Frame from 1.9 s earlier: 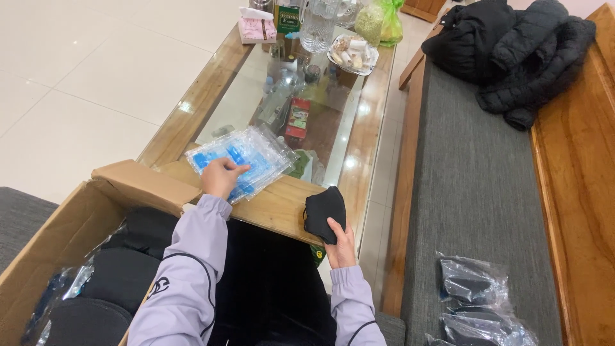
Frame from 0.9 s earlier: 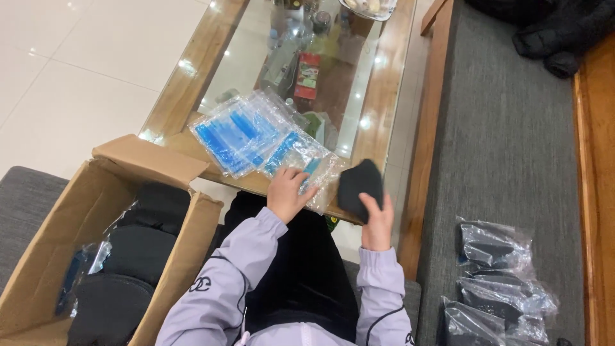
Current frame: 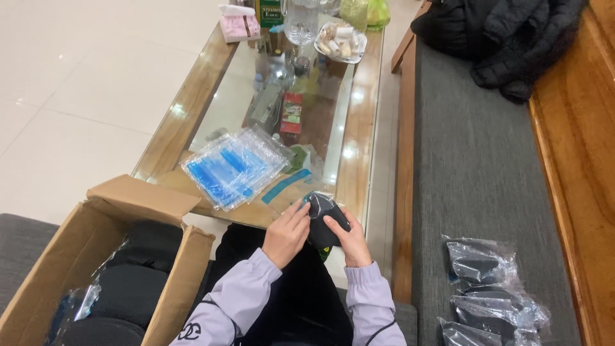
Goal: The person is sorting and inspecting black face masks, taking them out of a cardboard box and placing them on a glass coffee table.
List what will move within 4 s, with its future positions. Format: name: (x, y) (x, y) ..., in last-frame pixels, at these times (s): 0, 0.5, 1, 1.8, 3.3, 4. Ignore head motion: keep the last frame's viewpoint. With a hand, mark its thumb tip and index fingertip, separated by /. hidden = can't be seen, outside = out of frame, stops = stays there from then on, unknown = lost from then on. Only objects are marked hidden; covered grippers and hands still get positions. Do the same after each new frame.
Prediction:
stack of black face masks: (325, 219) (324, 217) (310, 231) (300, 240) (320, 222) (419, 257)
clear plastic bag with blue stripe: (300, 190) (299, 198) (299, 214) (300, 239) (320, 219) (417, 255)
left hand: (309, 222)/(308, 218) (319, 235)/(319, 230) (300, 231)/(289, 212) (298, 243)/(297, 229) (313, 224)/(315, 205) (291, 266)/(296, 259)
right hand: (321, 217)/(328, 209) (320, 217)/(327, 208) (317, 233)/(323, 213) (312, 235)/(320, 214) (319, 230)/(333, 209) (421, 260)/(438, 266)

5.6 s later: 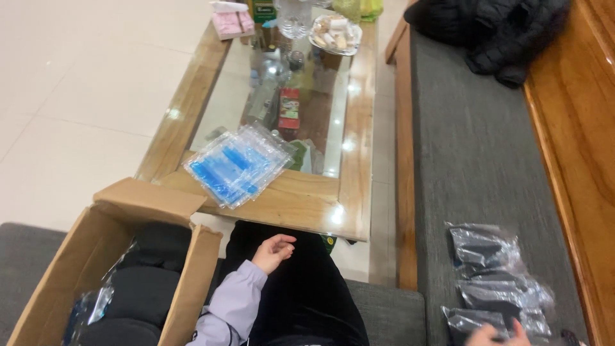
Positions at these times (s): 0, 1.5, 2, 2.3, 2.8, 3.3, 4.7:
bundle of black face masks: hidden (144, 339) (97, 288) (286, 235) (316, 205) (322, 194) (283, 227)
left hand: (292, 249)/(296, 243) outside/(117, 315) (100, 307)/(62, 298) (270, 248)/(286, 226) (313, 211)/(318, 187) (309, 223)/(306, 206) (298, 236)/(293, 223)
right hand: (484, 320)/(504, 305) (297, 264)/(290, 262) (298, 265)/(290, 264) (305, 252)/(317, 220) (323, 216)/(325, 198) (325, 210)/(333, 195) (311, 231)/(311, 224)

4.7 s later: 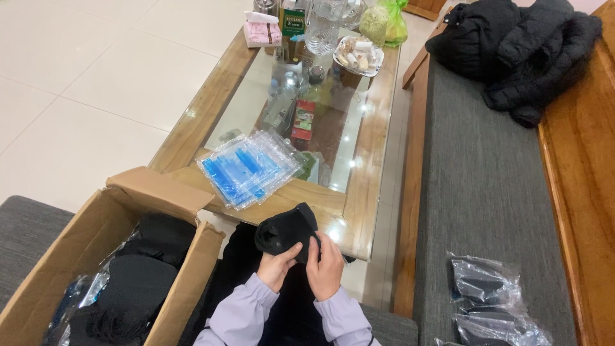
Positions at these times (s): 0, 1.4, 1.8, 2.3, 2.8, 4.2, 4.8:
bundle of black face masks: (285, 234) (273, 237) stops
left hand: (300, 245)/(296, 231) (282, 250)/(279, 237) (283, 249)/(279, 235) (284, 248)/(280, 233) (285, 248)/(280, 233) (288, 244)/(285, 232) (288, 247)/(277, 231)
right hand: (313, 241)/(314, 234) (343, 234)/(352, 218) (296, 246)/(306, 223) (295, 248)/(304, 225) (299, 245)/(303, 231) (298, 245)/(301, 236) (347, 230)/(348, 228)

